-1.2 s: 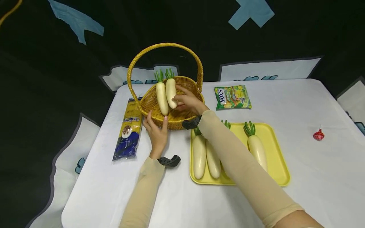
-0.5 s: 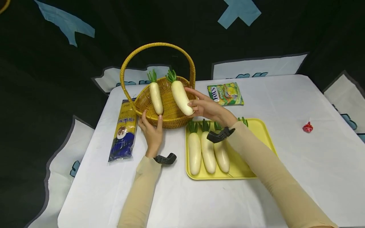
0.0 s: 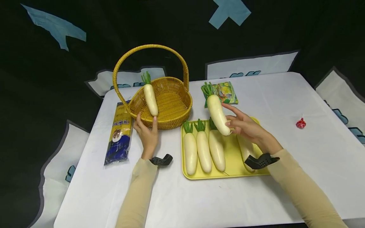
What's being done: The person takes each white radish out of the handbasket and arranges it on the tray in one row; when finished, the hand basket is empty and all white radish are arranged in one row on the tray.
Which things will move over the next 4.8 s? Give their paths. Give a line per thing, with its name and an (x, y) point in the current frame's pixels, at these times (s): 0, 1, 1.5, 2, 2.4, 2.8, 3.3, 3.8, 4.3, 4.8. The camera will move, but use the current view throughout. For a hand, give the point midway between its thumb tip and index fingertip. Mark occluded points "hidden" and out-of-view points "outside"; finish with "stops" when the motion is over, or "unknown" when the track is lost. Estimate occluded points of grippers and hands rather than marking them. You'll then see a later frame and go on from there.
white radish with green leaves: (217, 114) (231, 143) (228, 147) stops
right hand: (219, 114) (230, 143) (228, 148) (227, 142) (221, 135) (202, 123) (175, 105) (154, 97) (150, 93) (149, 100)

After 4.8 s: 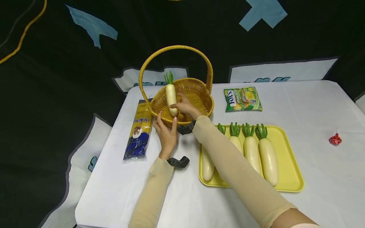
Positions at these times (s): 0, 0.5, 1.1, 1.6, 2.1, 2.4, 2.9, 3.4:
white radish with green leaves: (171, 99) (171, 99) (170, 100) (170, 98) (187, 98) (205, 106) (275, 134) (285, 161)
right hand: (170, 99) (170, 98) (167, 100) (170, 99) (189, 97) (208, 106) (273, 133) (283, 160)

